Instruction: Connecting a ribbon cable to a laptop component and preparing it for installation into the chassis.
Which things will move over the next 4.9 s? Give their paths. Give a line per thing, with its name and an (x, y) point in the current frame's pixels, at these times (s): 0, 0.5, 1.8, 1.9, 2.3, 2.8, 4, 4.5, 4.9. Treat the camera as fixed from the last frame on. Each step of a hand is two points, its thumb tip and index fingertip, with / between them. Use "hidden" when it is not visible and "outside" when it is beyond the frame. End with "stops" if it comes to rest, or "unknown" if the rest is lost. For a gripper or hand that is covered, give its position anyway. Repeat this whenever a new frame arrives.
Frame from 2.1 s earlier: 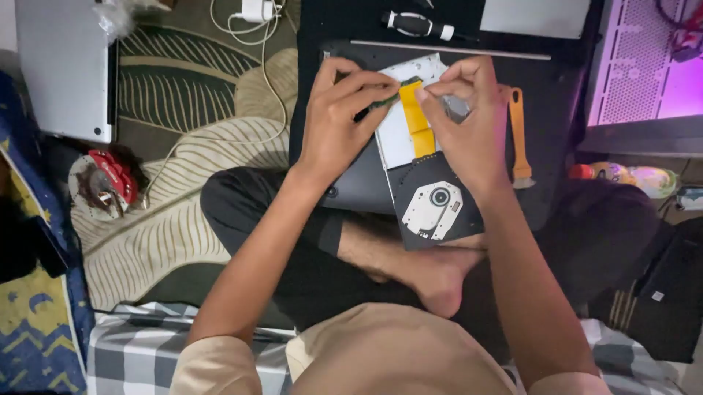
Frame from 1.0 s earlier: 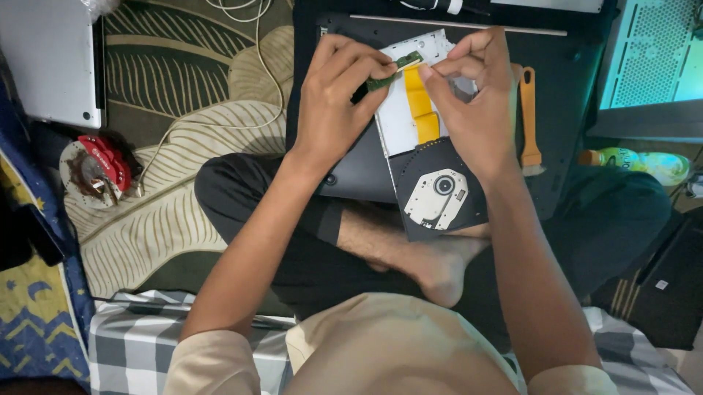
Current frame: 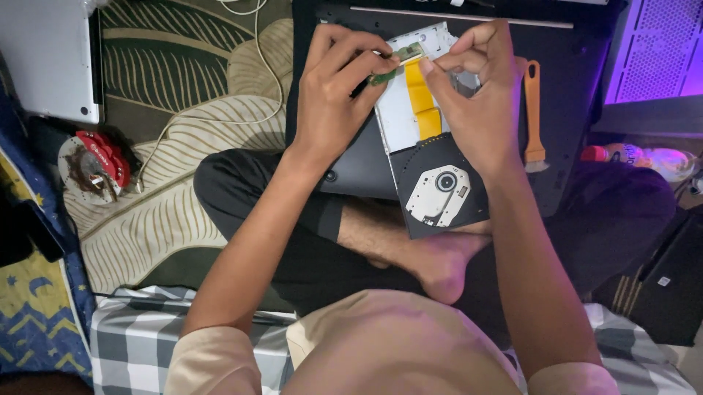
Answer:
small green circuit board: (397, 60) (396, 62) (397, 63) (396, 63) (386, 59) (343, 73) (380, 82) (360, 62) (370, 60)
left hand: (394, 65)/(387, 66) (394, 65)/(387, 68) (395, 63)/(387, 69) (396, 62)/(386, 70) (393, 58)/(374, 61) (360, 41)/(378, 20) (392, 92)/(401, 74) (375, 62)/(382, 56) (367, 64)/(383, 13)
right hand: (424, 60)/(456, 53) (422, 64)/(451, 50) (421, 62)/(454, 58) (422, 63)/(455, 58) (420, 67)/(452, 57) (422, 70)/(426, 43) (419, 74)/(419, 64) (417, 73)/(420, 63) (419, 73)/(423, 54)

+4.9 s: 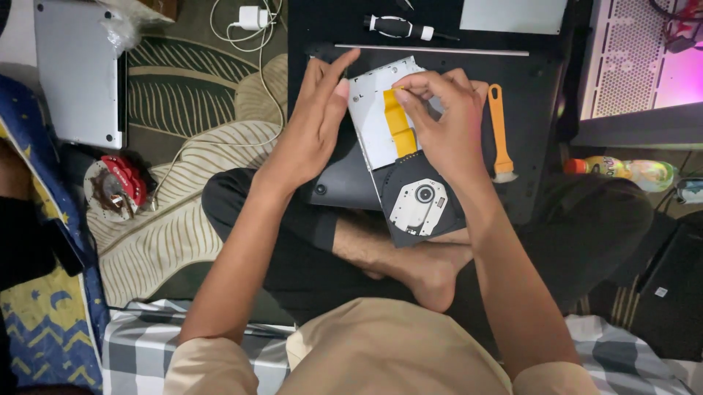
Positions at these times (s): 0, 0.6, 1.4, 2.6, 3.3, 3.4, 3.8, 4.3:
small green circuit board: (349, 88) (363, 85) (326, 81) (380, 79) stops
left hand: (343, 91)/(356, 50) (373, 100)/(367, 49) (335, 89)/(338, 79) (368, 77)/(353, 57) (372, 80)/(356, 63) stops

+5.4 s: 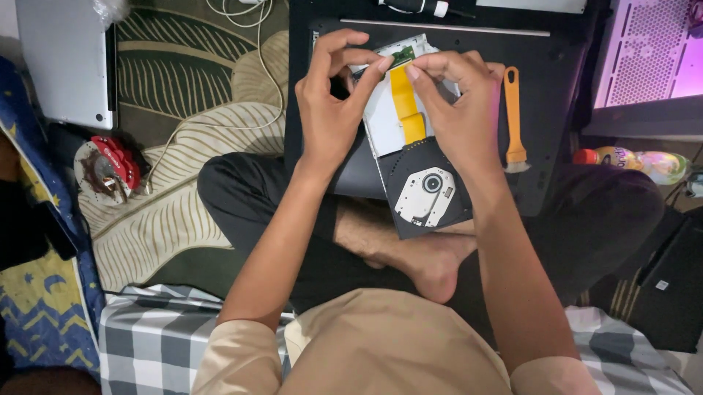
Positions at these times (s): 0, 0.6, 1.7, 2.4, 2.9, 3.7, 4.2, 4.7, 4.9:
small green circuit board: (398, 57) (397, 62) (396, 64) (394, 64) (394, 65) (394, 66) stops
right hand: (408, 73)/(410, 63) (410, 74)/(412, 67) (406, 76)/(438, 59) (407, 73)/(443, 62) (406, 79)/(438, 60) (407, 73)/(446, 66) (405, 74)/(442, 66) (399, 83)/(429, 59) (400, 84)/(433, 62)

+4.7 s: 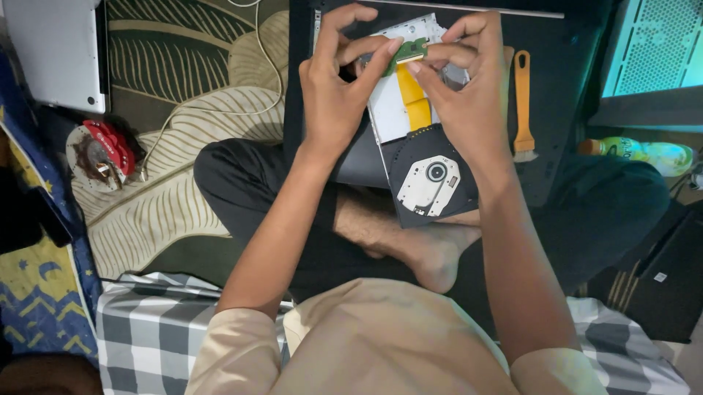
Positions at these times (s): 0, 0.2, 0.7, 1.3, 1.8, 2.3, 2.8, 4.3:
left hand: (394, 48)/(370, 23) (394, 50)/(370, 22) (397, 48)/(371, 22) (397, 51)/(371, 24) (397, 53)/(385, 32) (408, 62)/(408, 41) (406, 59)/(408, 41) (400, 54)/(406, 37)
right hand: (407, 66)/(439, 40) (408, 67)/(443, 44) (408, 62)/(449, 48) (409, 62)/(448, 48) (409, 68)/(442, 43) (411, 65)/(427, 42) (408, 61)/(425, 49) (416, 57)/(419, 52)

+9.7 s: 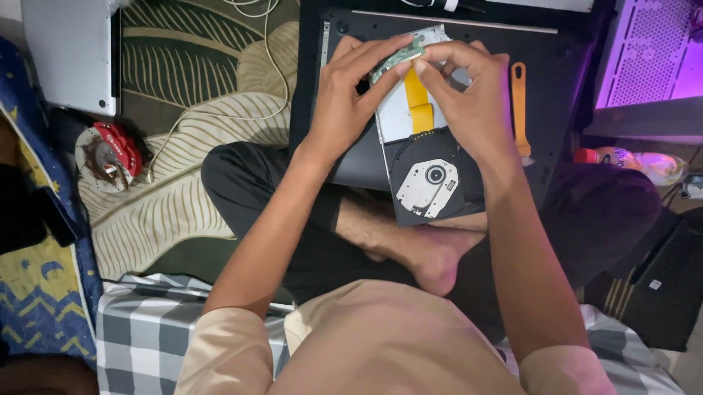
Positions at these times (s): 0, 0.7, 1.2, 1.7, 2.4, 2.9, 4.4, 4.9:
left hand: (406, 69)/(411, 36) (391, 61)/(411, 37) (406, 75)/(410, 35) (402, 70)/(411, 34) stops
right hand: (416, 62)/(412, 63) (415, 67)/(416, 53) (415, 65)/(415, 55) (417, 62)/(415, 64) (415, 63)/(421, 38) (414, 66)/(446, 39) (412, 67)/(422, 39) (422, 61)/(436, 18)

